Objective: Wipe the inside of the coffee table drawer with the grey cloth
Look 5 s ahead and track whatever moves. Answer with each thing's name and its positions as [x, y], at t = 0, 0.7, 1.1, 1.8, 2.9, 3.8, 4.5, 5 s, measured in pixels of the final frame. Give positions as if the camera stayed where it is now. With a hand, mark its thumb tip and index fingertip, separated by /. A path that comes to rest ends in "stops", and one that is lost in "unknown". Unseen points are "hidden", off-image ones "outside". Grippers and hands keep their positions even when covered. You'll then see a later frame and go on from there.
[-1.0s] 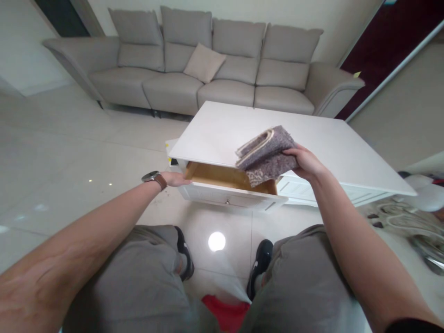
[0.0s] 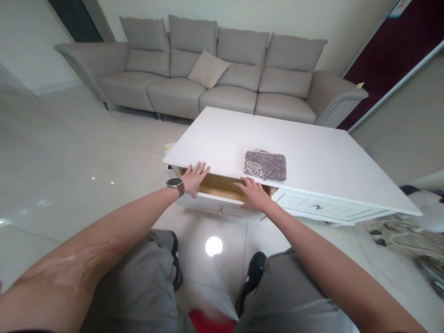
wooden drawer with white front: [223, 195] [225, 187] [226, 186] [225, 185] [225, 185] [225, 185] [225, 185] [223, 189]
left hand: [197, 199]/[210, 167] [202, 179]/[212, 157] [204, 173]/[213, 158] [215, 172]/[216, 166] [220, 184]/[224, 170] [218, 192]/[224, 174] [230, 182]/[229, 185] [228, 199]/[228, 191]
right hand: [243, 205]/[234, 184] [246, 183]/[233, 172] [245, 179]/[233, 168] [233, 189]/[222, 176] [252, 180]/[250, 167] [264, 179]/[268, 167] [271, 185]/[267, 169] [270, 186]/[266, 171]

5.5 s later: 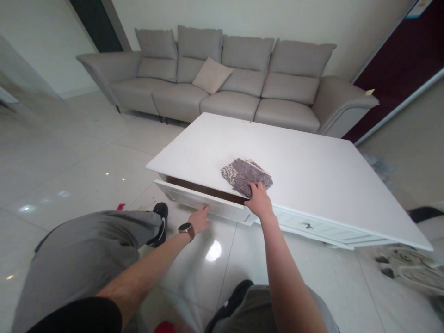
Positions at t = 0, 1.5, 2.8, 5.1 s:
grey patterned cloth: [246, 177] [245, 178] [232, 190] [188, 205]
wooden drawer with white front: [207, 197] [201, 219] [188, 232] [200, 226]
left hand: [208, 222]/[210, 210] [188, 262]/[196, 245] [185, 266]/[195, 259] [194, 220]/[198, 198]
right hand: [249, 202]/[248, 185] [251, 199]/[246, 183] [235, 190]/[236, 184] [205, 259]/[199, 259]

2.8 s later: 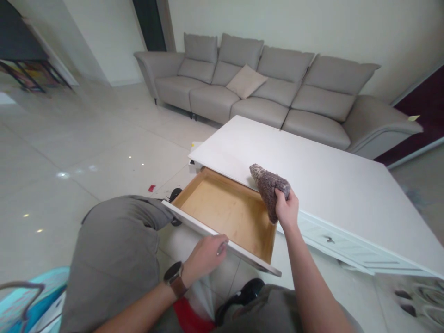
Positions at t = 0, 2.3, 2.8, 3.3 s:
grey patterned cloth: [269, 189] [215, 196] [218, 195] [254, 213]
left hand: [225, 245]/[232, 241] [219, 211]/[223, 192] [224, 207]/[227, 190] [268, 230]/[265, 210]
right hand: [277, 189]/[275, 184] [235, 244]/[228, 244] stops

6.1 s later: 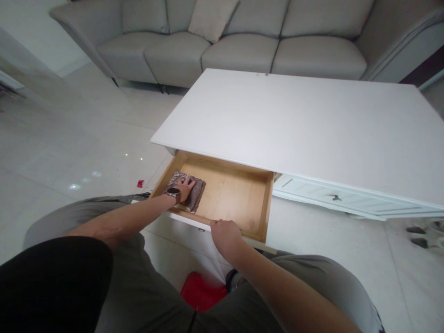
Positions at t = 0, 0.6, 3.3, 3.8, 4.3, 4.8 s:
grey patterned cloth: hidden [191, 182] hidden [188, 191] [195, 182] [174, 174]

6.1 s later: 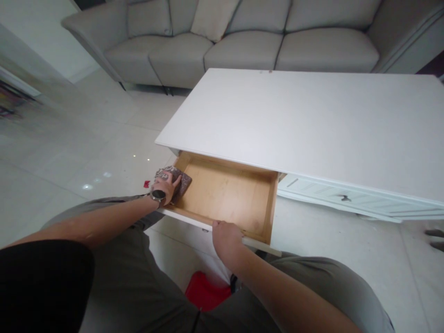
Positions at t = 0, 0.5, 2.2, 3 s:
grey patterned cloth: [173, 182] [177, 175] [208, 188] [203, 166]
left hand: [181, 189]/[179, 178] [186, 182]/[183, 167] [201, 206]/[211, 180] [203, 160]/[185, 153]

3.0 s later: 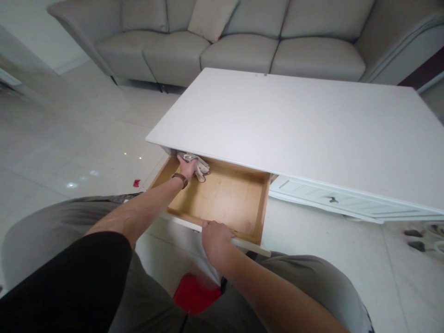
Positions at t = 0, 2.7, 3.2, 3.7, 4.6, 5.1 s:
grey patterned cloth: [196, 166] [219, 180] [260, 192] [254, 229] [265, 183] [255, 228]
left hand: [196, 159]/[177, 151] [218, 188]/[223, 178] [263, 195]/[268, 181] [249, 234]/[256, 238] [264, 184]/[269, 179] [251, 229]/[258, 233]

